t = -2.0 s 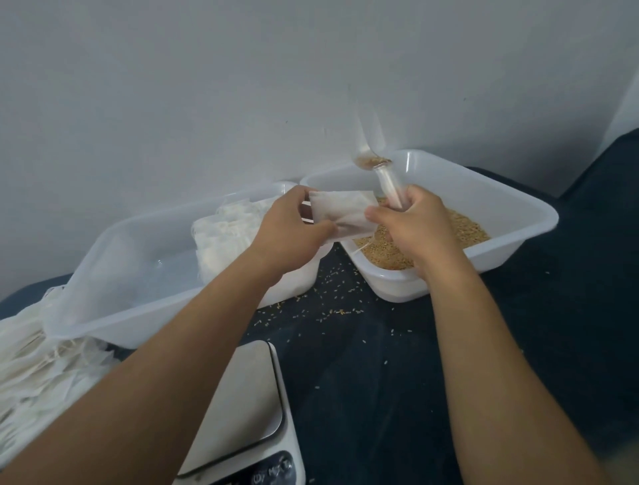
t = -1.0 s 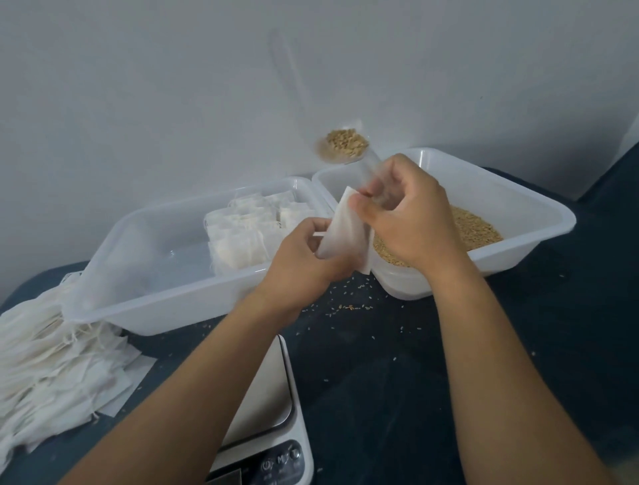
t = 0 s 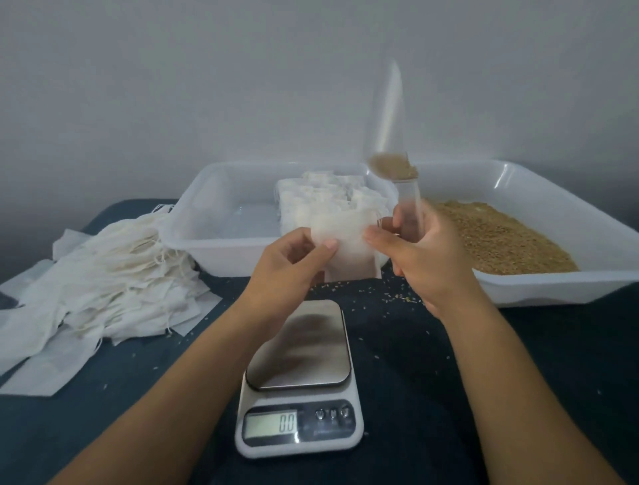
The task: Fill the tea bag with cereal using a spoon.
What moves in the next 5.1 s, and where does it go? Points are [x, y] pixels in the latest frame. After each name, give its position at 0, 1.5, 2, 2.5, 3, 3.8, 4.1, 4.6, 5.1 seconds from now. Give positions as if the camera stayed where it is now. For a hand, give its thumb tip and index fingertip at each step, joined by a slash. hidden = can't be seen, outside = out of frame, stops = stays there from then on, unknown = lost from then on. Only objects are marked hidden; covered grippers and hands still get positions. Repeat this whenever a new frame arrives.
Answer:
white drawstring tea bag: [346, 245] [291, 270] [306, 303] [303, 319] [303, 317] [304, 319] [299, 312] [292, 282] [300, 288]
left hand: [335, 242]/[338, 248] [276, 260]/[281, 265] [280, 294]/[279, 275] [272, 298]/[270, 289] [229, 263]/[230, 267] [251, 271]/[249, 276] [287, 290]/[282, 257] [307, 303]/[292, 297] [309, 307]/[295, 292]
right hand: [365, 230]/[392, 228] [405, 205]/[408, 189] [316, 290]/[311, 287] [323, 282]/[325, 271] [370, 241]/[360, 257] [295, 287]/[293, 288] [294, 275]/[297, 277] [316, 228]/[316, 216] [456, 247]/[468, 257]

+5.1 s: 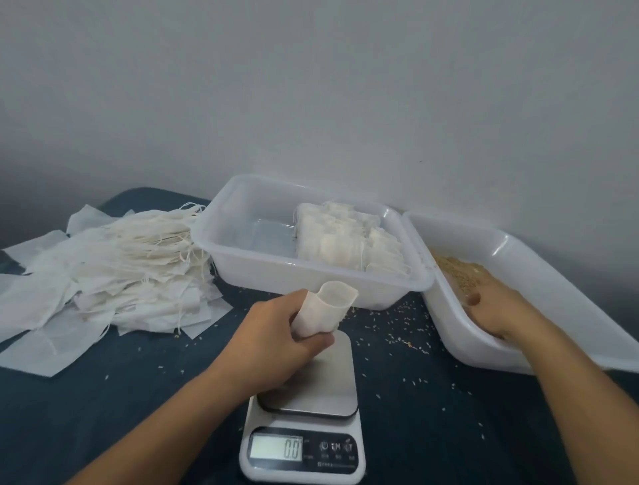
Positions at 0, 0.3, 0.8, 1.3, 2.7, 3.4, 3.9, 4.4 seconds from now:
clear plastic scoop: hidden hidden [448, 240] [404, 279] [392, 281] [398, 266] [346, 255] [353, 281]
white drawstring tea bag: [321, 314] [316, 305] [300, 300] [303, 304] [302, 308] [299, 292] [313, 320] [321, 349]
left hand: [332, 335]/[320, 318] [329, 327]/[316, 320] [311, 311]/[301, 309] [309, 319]/[299, 313] [309, 323]/[303, 313] [315, 314]/[302, 314] [338, 339]/[332, 326] [326, 333]/[323, 326]
right hand: [462, 304]/[470, 315] [462, 302]/[476, 319] [460, 251]/[462, 253] [448, 305]/[424, 266] [429, 299]/[409, 271] [415, 293]/[411, 285] [335, 309]/[349, 296] [345, 333]/[357, 326]

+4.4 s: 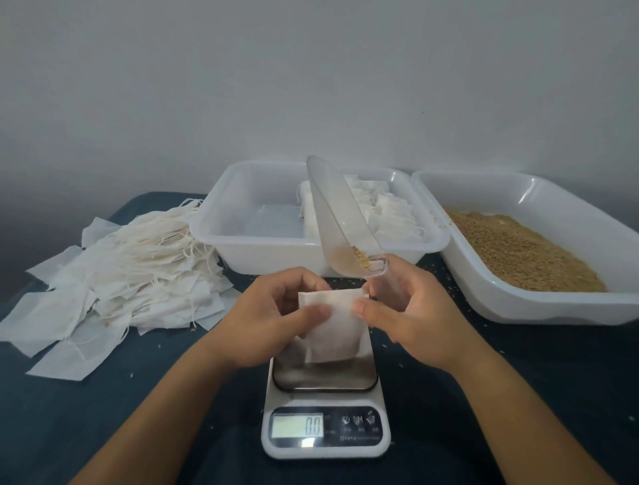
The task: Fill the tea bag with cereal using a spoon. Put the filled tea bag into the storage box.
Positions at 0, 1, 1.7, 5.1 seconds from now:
clear plastic scoop: [354, 250] [365, 234] [389, 215] hidden
white drawstring tea bag: [332, 324] [328, 324] [333, 320] [279, 191]
left hand: [330, 307]/[328, 301] [274, 261]/[277, 263] [319, 283]/[325, 275] unknown
right hand: [352, 305]/[366, 296] [373, 264]/[385, 256] [392, 253]/[401, 246] unknown

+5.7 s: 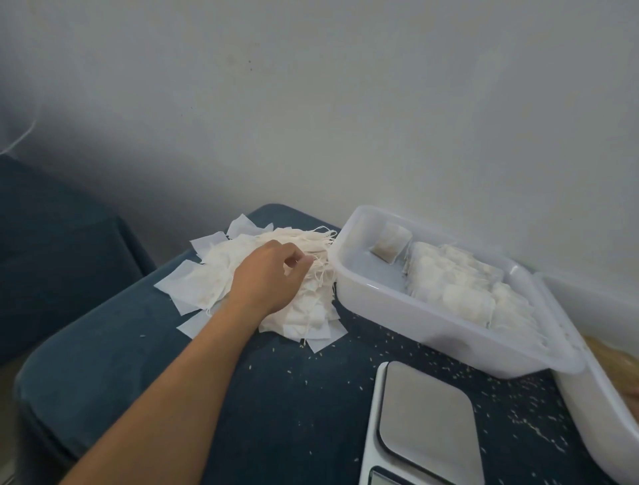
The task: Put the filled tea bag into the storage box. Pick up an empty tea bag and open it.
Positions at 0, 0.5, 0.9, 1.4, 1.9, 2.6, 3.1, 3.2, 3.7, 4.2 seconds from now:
white drawstring tea bag: hidden hidden [312, 258] [406, 313] [451, 355] [464, 360] [457, 358] [458, 360] [458, 359] [444, 369]

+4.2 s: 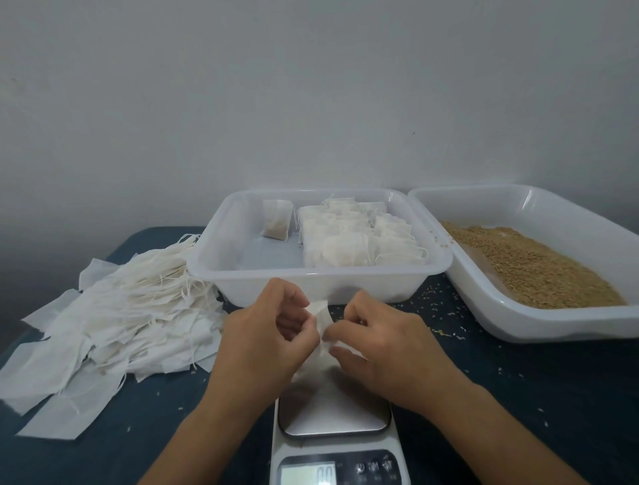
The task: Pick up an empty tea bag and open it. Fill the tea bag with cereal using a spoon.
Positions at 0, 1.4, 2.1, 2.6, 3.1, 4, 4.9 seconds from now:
clear plastic scoop: [481, 262] [481, 262] [481, 262] [481, 262] [481, 262] hidden [526, 268]
white drawstring tea bag: [319, 326] [331, 321] [344, 358] [337, 355] [337, 358] [347, 320] [407, 305]
left hand: [314, 323]/[307, 309] [343, 331]/[374, 288] [363, 372]/[381, 352] [364, 373]/[381, 360] [364, 375]/[381, 350] [370, 351]/[367, 313] [436, 325]/[419, 305]
right hand: [336, 346]/[334, 337] [357, 333]/[338, 319] [368, 343]/[355, 355] [358, 348]/[341, 347] [356, 351]/[337, 365] [474, 227]/[469, 224] [540, 255]/[567, 269]

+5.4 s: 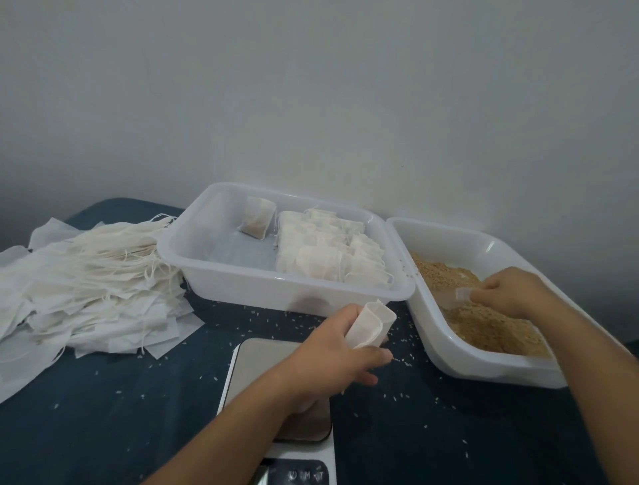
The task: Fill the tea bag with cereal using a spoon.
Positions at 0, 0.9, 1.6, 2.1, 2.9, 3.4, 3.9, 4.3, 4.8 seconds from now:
clear plastic scoop: [454, 296] [470, 236] [443, 303] [445, 314] [445, 317] [481, 324] [478, 324] [473, 316] [496, 315]
white drawstring tea bag: [368, 327] [351, 310] [339, 307] [351, 318] [344, 319] [350, 323] [352, 326] [351, 323] [349, 321]
left hand: [389, 352]/[385, 324] [370, 325]/[364, 308] [359, 316]/[352, 303] [366, 332]/[359, 315] [366, 330]/[361, 317] [375, 335]/[376, 315] [377, 339]/[371, 320] [370, 338]/[363, 329] [367, 335]/[363, 324]
right hand: [464, 292]/[483, 310] [490, 257]/[487, 254] [496, 313]/[474, 290] [487, 312]/[465, 294] [477, 308]/[459, 285] [496, 313]/[478, 286] [498, 311]/[477, 284] [487, 306]/[476, 281] [519, 313]/[493, 281]

